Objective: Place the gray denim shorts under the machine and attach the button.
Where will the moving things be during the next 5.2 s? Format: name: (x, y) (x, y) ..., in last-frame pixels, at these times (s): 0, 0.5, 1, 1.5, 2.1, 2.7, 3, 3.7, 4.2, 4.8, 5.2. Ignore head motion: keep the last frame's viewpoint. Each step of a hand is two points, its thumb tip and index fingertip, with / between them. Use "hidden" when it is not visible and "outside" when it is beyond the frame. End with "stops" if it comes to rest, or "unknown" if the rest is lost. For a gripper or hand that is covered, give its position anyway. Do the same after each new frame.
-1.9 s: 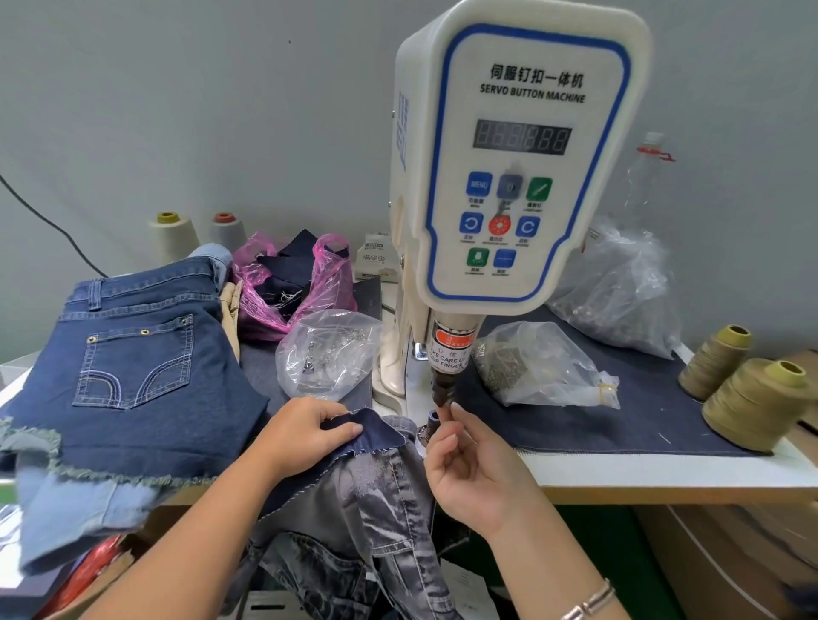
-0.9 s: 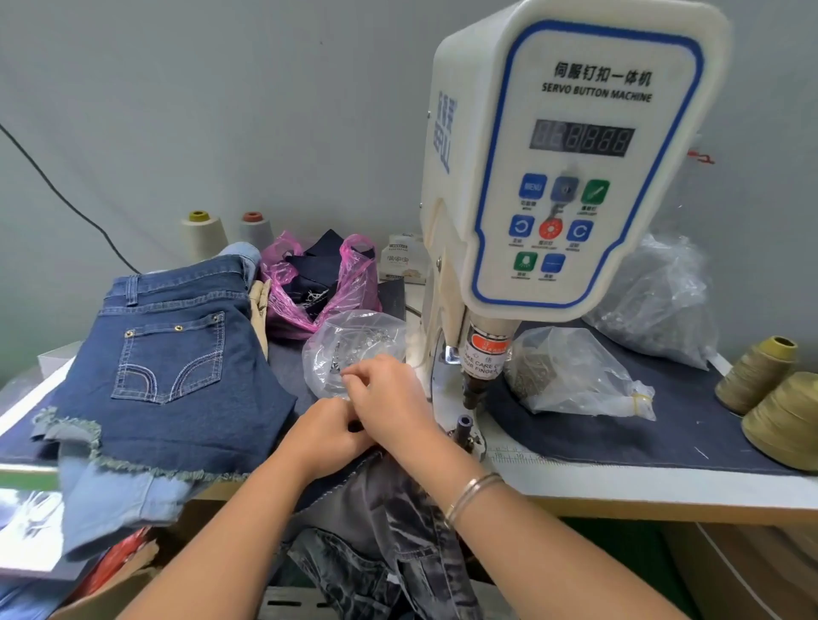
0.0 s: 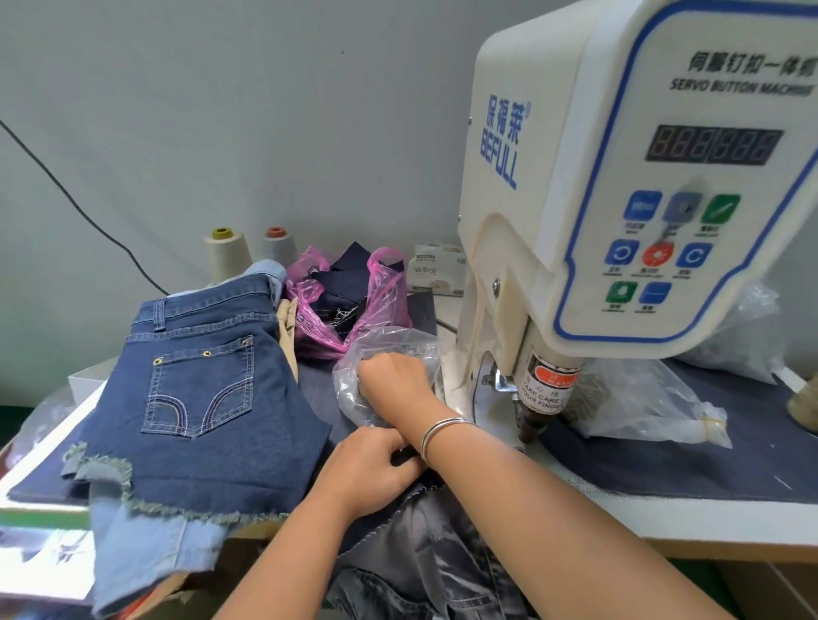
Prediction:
gray denim shorts: (422, 562) (423, 559) (423, 558) (423, 562) (434, 561) (437, 573) (439, 576) outside (496, 599) (489, 571) (490, 570)
navy denim strip: (381, 514) (390, 504) (403, 493) (396, 497) (420, 471) (422, 469) (422, 469) (428, 535) (455, 513) (451, 486) (452, 475)
left hand: (424, 459)/(409, 474) (426, 455)/(414, 461) (426, 455)/(398, 468) (425, 456)/(422, 460) (421, 453)/(390, 470) (423, 454)/(394, 470) (424, 454)/(397, 470) (501, 508)/(489, 516) (499, 484)/(478, 495) (477, 460)/(474, 472) (472, 458)/(475, 465)
right hand: (374, 378)/(367, 371) (370, 379)/(372, 384) (372, 381)/(364, 384) (368, 386)/(370, 389) (526, 493)/(521, 500) (516, 445)/(521, 450) (519, 451)/(513, 444) (504, 529)/(495, 520) (529, 476)/(536, 504) (537, 438)/(523, 453) (535, 436)/(516, 451)

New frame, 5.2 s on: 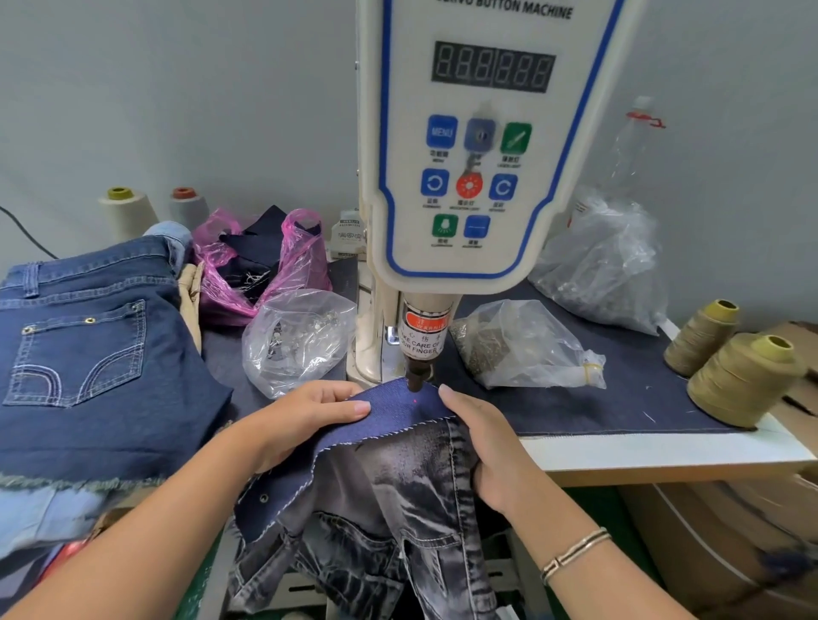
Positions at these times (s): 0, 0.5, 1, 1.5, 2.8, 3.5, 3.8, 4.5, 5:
gray denim shorts: (383, 511) (385, 511) (328, 513) (318, 519) stops
navy denim strip: (351, 428) (353, 432) (322, 413) (329, 415) stops
small brass button: hidden (413, 402) (344, 410) (335, 416) stops
small brass button: hidden hidden hidden hidden hidden (519, 334) (423, 393) (414, 394) (414, 392)
left hand: (370, 411)/(380, 419) (373, 412)/(379, 418) (311, 406)/(299, 407) (311, 411)/(286, 414) stops
right hand: (433, 387)/(413, 402) (433, 390)/(410, 401) (533, 359)/(522, 358) (501, 341)/(499, 340) (505, 359)/(497, 344) (521, 336)/(522, 340) (419, 396)/(411, 400) (405, 390)/(397, 388) (409, 401)/(397, 399)

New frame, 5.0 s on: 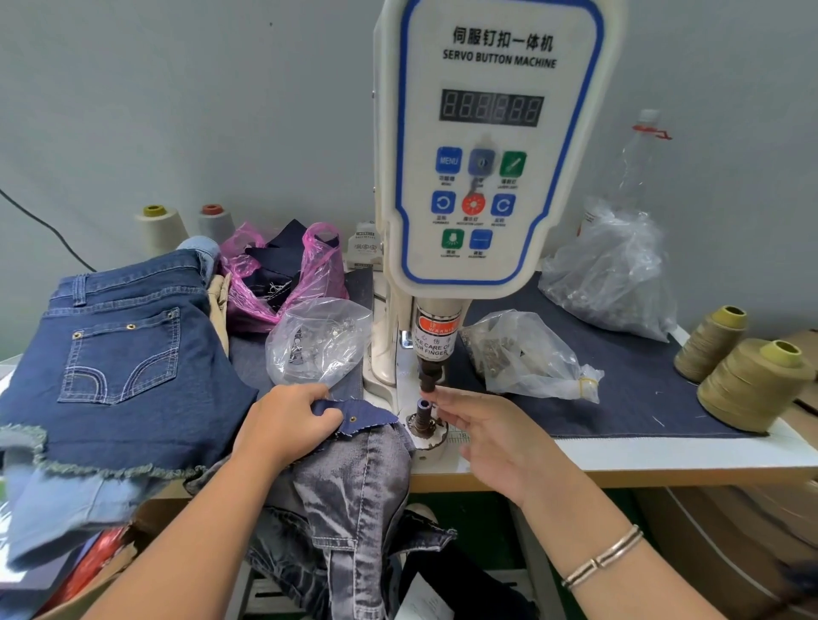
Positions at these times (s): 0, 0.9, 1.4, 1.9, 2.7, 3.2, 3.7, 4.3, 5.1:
gray denim shorts: (339, 511) (334, 512) (328, 511) (332, 510) (341, 521) (342, 524) (341, 525) (340, 534) (507, 437)
navy denim strip: (349, 415) (324, 410) hidden hidden (352, 423) (354, 424) (353, 424) (327, 469) (553, 339)
left hand: (329, 412)/(306, 415) (338, 409)/(319, 423) (334, 408)/(303, 424) (332, 405)/(304, 422) (331, 412)/(327, 412) (331, 411)/(331, 410) (332, 411)/(323, 414) (381, 426)/(381, 430) (257, 279)/(269, 275)
right hand: (422, 400)/(411, 399) (316, 355)/(305, 352) (303, 347)/(298, 342) (304, 348)/(299, 344) (440, 402)/(439, 405) (421, 398)/(431, 400) (434, 400)/(422, 398) (361, 447)/(368, 444) (576, 336)/(587, 328)

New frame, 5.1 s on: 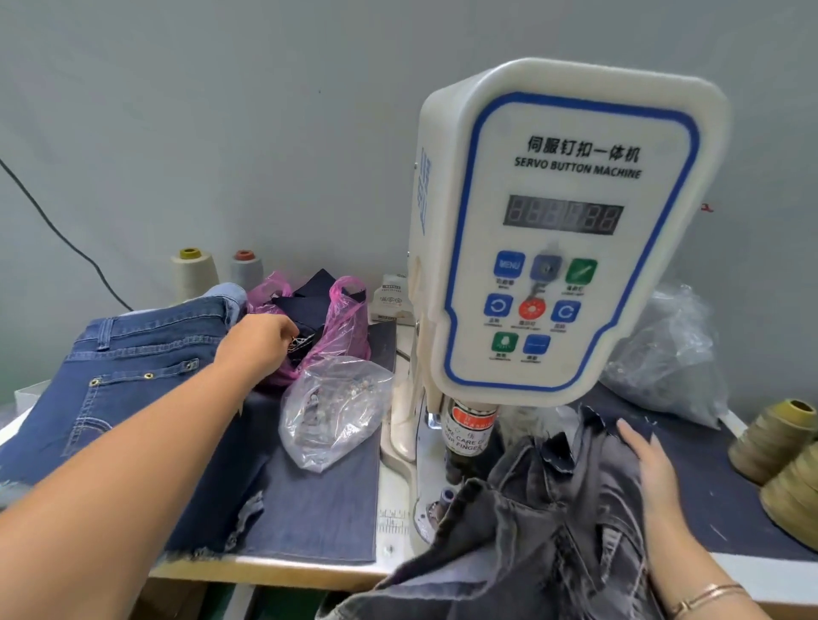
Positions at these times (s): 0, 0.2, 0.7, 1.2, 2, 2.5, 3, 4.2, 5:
navy denim strip: (591, 419) (593, 420) (591, 421) (627, 428) (623, 427) stops
left hand: (280, 331)/(293, 326) (285, 332)/(293, 329) (293, 335)/(299, 331) (294, 333)/(308, 333) (300, 330)/(301, 328) (305, 336)/(310, 331) (303, 337)/(305, 339) (305, 333)/(305, 339) (304, 319)/(308, 327)
right hand: (617, 420)/(628, 409) (613, 424)/(616, 413) (611, 421)/(616, 409) (611, 423)/(613, 411) (608, 423)/(610, 414) (607, 418)/(612, 406) (607, 418)/(611, 408) (605, 422)/(609, 414) (604, 420)/(605, 408)

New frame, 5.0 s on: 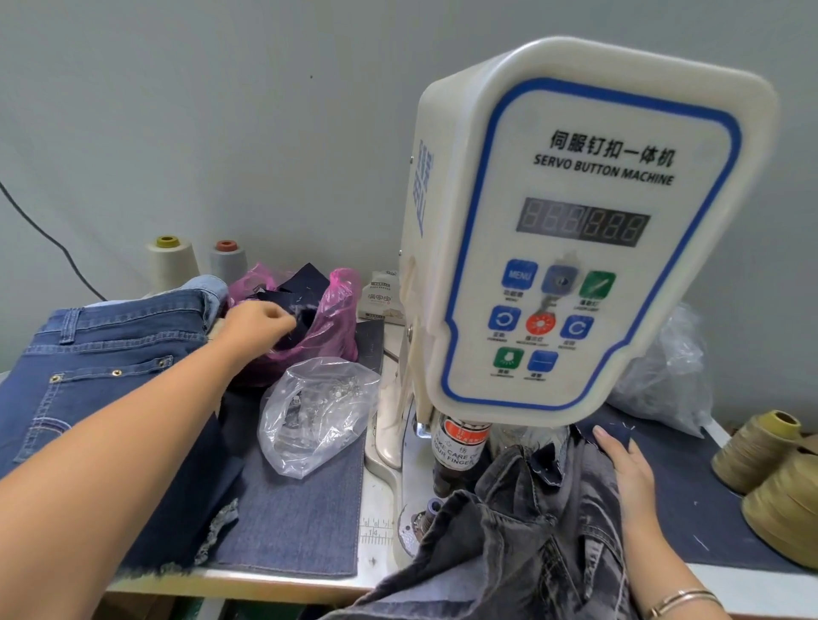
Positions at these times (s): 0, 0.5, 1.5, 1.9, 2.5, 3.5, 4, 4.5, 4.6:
gray denim shorts: (530, 537) (529, 534) (552, 586) (553, 590) outside outside outside outside outside
navy denim strip: (610, 433) (609, 433) (646, 435) (659, 443) outside stops
navy denim strip: (291, 320) (285, 318) outside outside outside (461, 566) (471, 589) (442, 577) (429, 573)
left hand: (289, 316)/(292, 325) (290, 307)/(280, 314) outside outside (476, 558)/(484, 577) outside outside (352, 604)/(311, 596) (337, 588)/(291, 566)
right hand: (594, 429)/(595, 417) (598, 429)/(600, 418) (640, 421)/(649, 413) (639, 427)/(645, 426) outside/(497, 548) (540, 509)/(542, 495) (538, 491)/(530, 499) (507, 534)/(496, 517) (502, 559)/(520, 565)

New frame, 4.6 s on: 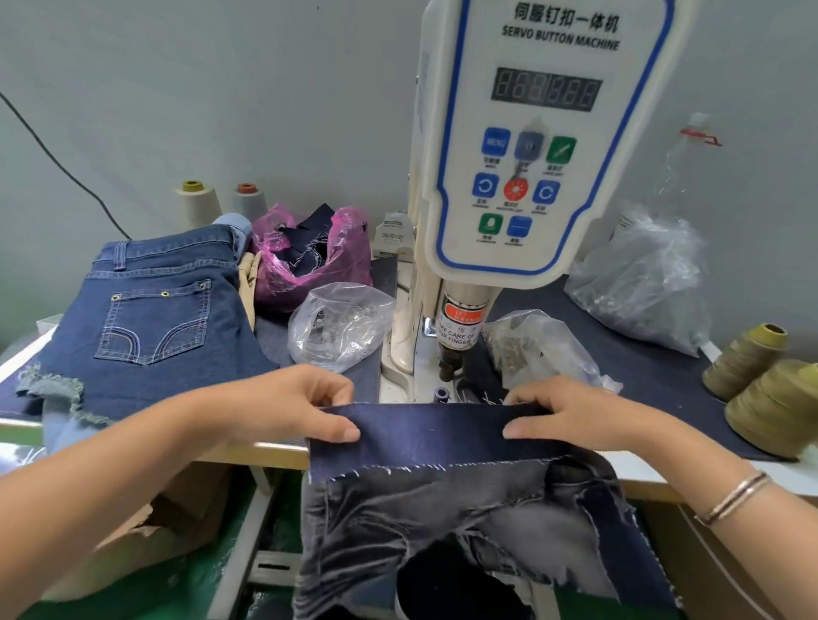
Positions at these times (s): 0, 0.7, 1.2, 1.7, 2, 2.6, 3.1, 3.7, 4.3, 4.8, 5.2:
gray denim shorts: (447, 518) (458, 498) (407, 479) (395, 476) (393, 475) (390, 477) (388, 476) (413, 496) (422, 492) stops
navy denim strip: (435, 435) (421, 414) (378, 390) (369, 391) (366, 390) (368, 392) (362, 393) (392, 420) (430, 419) stops
left hand: (360, 437)/(324, 422) (351, 416)/(360, 411) (305, 392)/(327, 380) (283, 393)/(281, 370) (274, 384)/(268, 366) (272, 383)/(268, 362) (263, 376)/(259, 364) (296, 395)/(289, 386) (333, 377)/(348, 390) stops
right hand: (497, 432)/(511, 434) (516, 407)/(501, 412) (460, 383)/(460, 404) (461, 380)/(448, 379) (460, 381)/(461, 377) (474, 403)/(475, 387) (470, 402)/(481, 392) (499, 434)/(498, 405) (534, 349)/(529, 357) (527, 356)/(526, 363) (535, 353)/(528, 353)

